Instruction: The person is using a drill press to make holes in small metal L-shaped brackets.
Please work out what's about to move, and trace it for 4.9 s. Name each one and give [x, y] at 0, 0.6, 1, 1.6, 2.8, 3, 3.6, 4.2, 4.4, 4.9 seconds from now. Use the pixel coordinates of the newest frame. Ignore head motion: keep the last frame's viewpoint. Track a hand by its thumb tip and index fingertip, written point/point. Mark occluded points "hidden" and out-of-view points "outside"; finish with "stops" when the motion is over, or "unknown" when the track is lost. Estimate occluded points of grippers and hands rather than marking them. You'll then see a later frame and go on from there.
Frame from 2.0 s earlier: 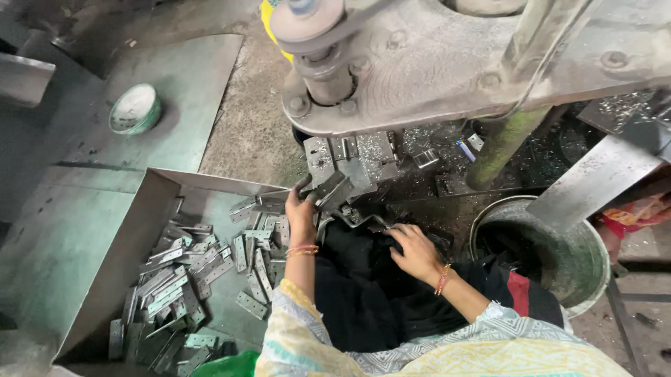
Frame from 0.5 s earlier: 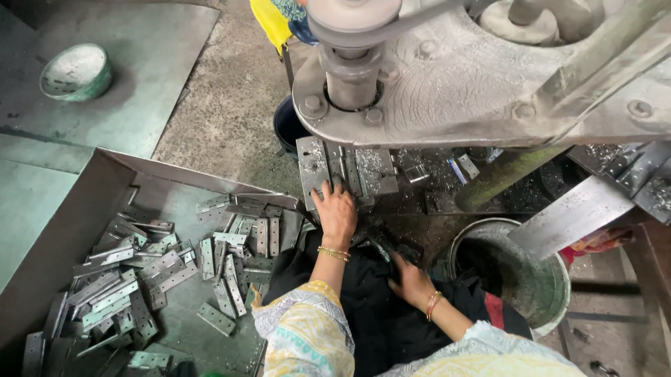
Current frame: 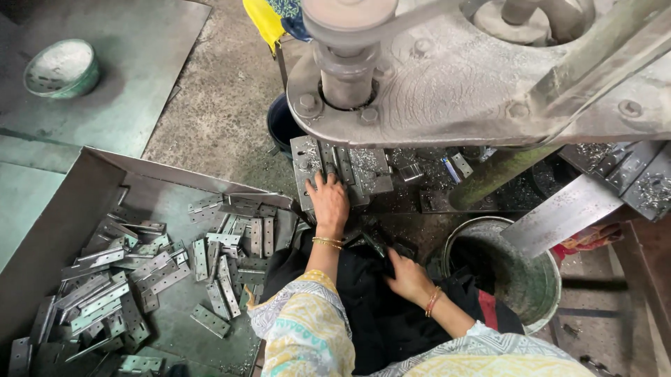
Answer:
left hand: [340, 188]/[337, 188] [340, 188]/[337, 187] [337, 190]/[335, 184] [338, 187]/[332, 179] [334, 184]/[331, 173] [334, 183]/[331, 173] [334, 180]/[330, 173] [335, 180]/[331, 172] [335, 180]/[331, 175] [336, 178]/[333, 170]

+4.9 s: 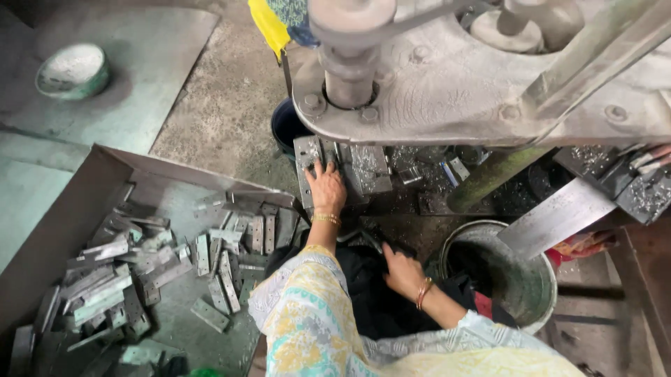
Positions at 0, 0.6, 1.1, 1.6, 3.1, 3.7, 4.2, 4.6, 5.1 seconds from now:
metal hinge bracket with holes: [340, 154] [336, 153] [335, 148] [338, 148] [338, 186] [363, 184] [346, 185] [343, 178] [340, 174]
left hand: [337, 173]/[334, 166] [337, 175]/[332, 173] [336, 174]/[331, 170] [335, 173]/[331, 172] [339, 195]/[335, 182] [334, 187]/[329, 175] [351, 205]/[340, 196] [341, 195]/[336, 194] [339, 195]/[335, 189]
right hand: [386, 275]/[386, 242] [383, 271]/[384, 240] [383, 266]/[381, 234] [383, 264]/[383, 231] [379, 261]/[385, 233] [381, 192]/[385, 181] [366, 225]/[364, 204] [380, 270]/[382, 236] [384, 277]/[387, 243]

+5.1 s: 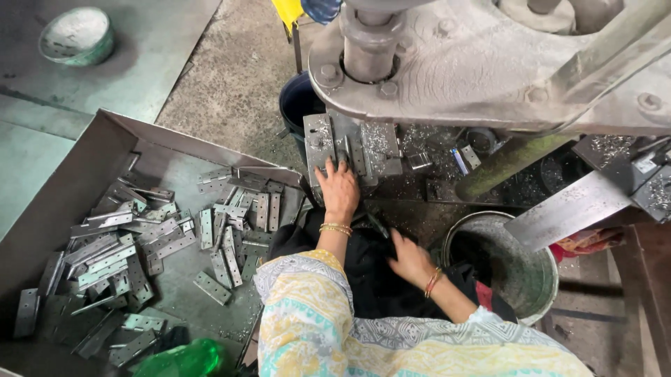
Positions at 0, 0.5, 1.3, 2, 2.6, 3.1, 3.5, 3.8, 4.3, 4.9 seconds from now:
metal hinge bracket with holes: [352, 155] [352, 148] [351, 145] [350, 133] [351, 136] [350, 132] [344, 127] [293, 166] hidden hidden
metal hinge bracket with holes: [212, 287] [212, 287] [212, 287] [212, 287] [212, 287] [212, 287] [212, 287] [212, 287] [208, 278] [213, 271]
left hand: [350, 176]/[346, 170] [349, 171]/[345, 163] [349, 178]/[344, 168] [350, 170]/[344, 161] [346, 167]/[342, 151] [344, 164]/[340, 148] [349, 162]/[339, 146] [299, 175]/[287, 155] [233, 276]/[216, 275] [216, 279]/[196, 279]
right hand: [389, 261]/[394, 228] [392, 260]/[395, 230] [388, 261]/[392, 229] [389, 259]/[394, 229] [388, 263]/[392, 230] [388, 258]/[390, 226] [385, 259]/[389, 229] [387, 249]/[391, 220] [382, 249]/[388, 221] [383, 245]/[390, 216]

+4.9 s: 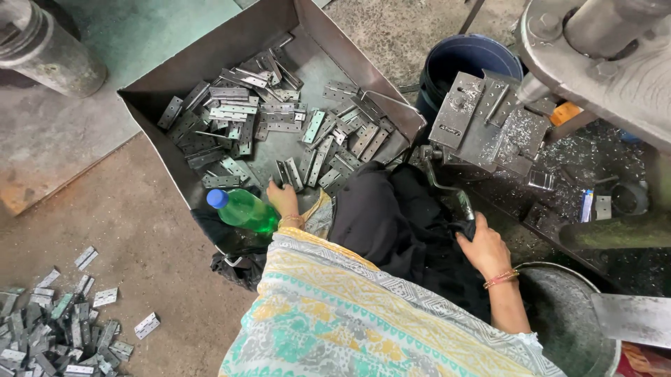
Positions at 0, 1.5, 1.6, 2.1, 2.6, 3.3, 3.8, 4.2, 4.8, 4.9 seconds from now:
metal hinge bracket with holes: [289, 175] [337, 217] [339, 216] [341, 204] [342, 151] [334, 143] [325, 141] [332, 151] [365, 146] [388, 147]
bent metal drill press lever handle: [463, 202] [462, 196] [464, 195] [472, 197] [466, 207] [477, 216] [475, 211] [472, 211] [464, 207] [463, 208]
left hand: [287, 184]/[271, 175] [317, 224]/[302, 193] [318, 226]/[303, 193] [318, 214]/[300, 180] [329, 163]/[314, 134] [336, 167]/[326, 145] [327, 164]/[318, 143] [327, 164]/[312, 143] [345, 158]/[338, 135] [365, 153]/[362, 131]
right hand: [457, 235]/[479, 212] [462, 225]/[470, 214] [463, 224]/[471, 213] [468, 226]/[479, 214] [464, 240]/[478, 221] [475, 248]/[492, 221] [472, 244]/[491, 219] [464, 244]/[484, 223] [457, 239]/[478, 216] [455, 240]/[473, 222]

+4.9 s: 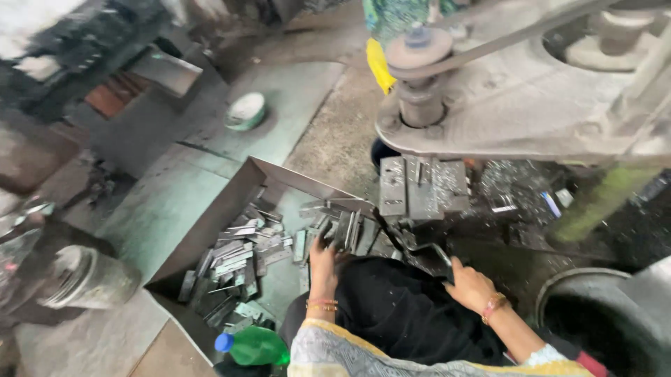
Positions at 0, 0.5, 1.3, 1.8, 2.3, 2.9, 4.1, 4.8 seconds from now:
metal hinge bracket with holes: [342, 230] [422, 200] [428, 200] [427, 192] [424, 190] [427, 185] [427, 186] [425, 192]
bent metal drill press lever handle: [440, 253] [444, 251] [444, 251] [445, 253] [446, 264] [449, 266] [448, 267] [442, 256]
left hand: [336, 240]/[329, 225] [404, 211]/[404, 191] [421, 223]/[420, 213] [421, 217]/[419, 214] [421, 211]/[419, 212] [420, 207]/[419, 198] [421, 201]/[421, 190] [418, 214]/[416, 213]
right hand: [447, 285]/[456, 262] [457, 293]/[462, 260] [455, 292]/[461, 259] [459, 295]/[465, 261] [457, 304]/[463, 270] [459, 306]/[464, 274] [460, 308]/[467, 275] [458, 298]/[462, 263]

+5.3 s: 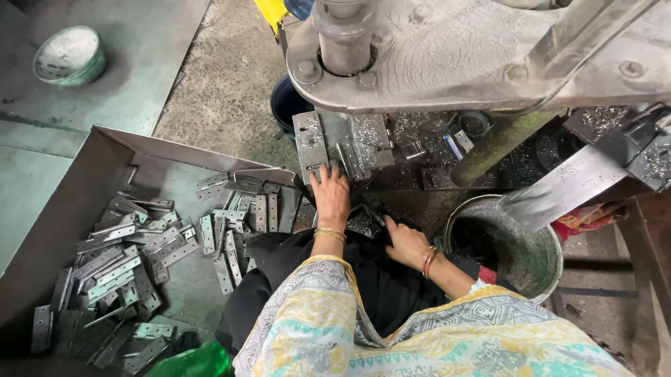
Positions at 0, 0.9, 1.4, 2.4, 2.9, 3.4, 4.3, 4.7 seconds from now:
metal hinge bracket with holes: [347, 162] [365, 179] [369, 183] [358, 173] [362, 175] [370, 182] [381, 175] [349, 156]
left hand: [343, 186]/[340, 178] [352, 181]/[351, 174] [353, 178]/[350, 173] [335, 162]/[339, 166] [341, 164]/[344, 168] [347, 170]/[351, 169] [361, 177]/[364, 176] [271, 161]/[286, 154]
right hand: [390, 248]/[388, 214] [385, 189]/[385, 175] [397, 184]/[383, 183] [395, 199]/[394, 193] [399, 198]/[405, 193] [394, 201]/[392, 194] [409, 176]/[404, 179] [366, 181]/[359, 168]

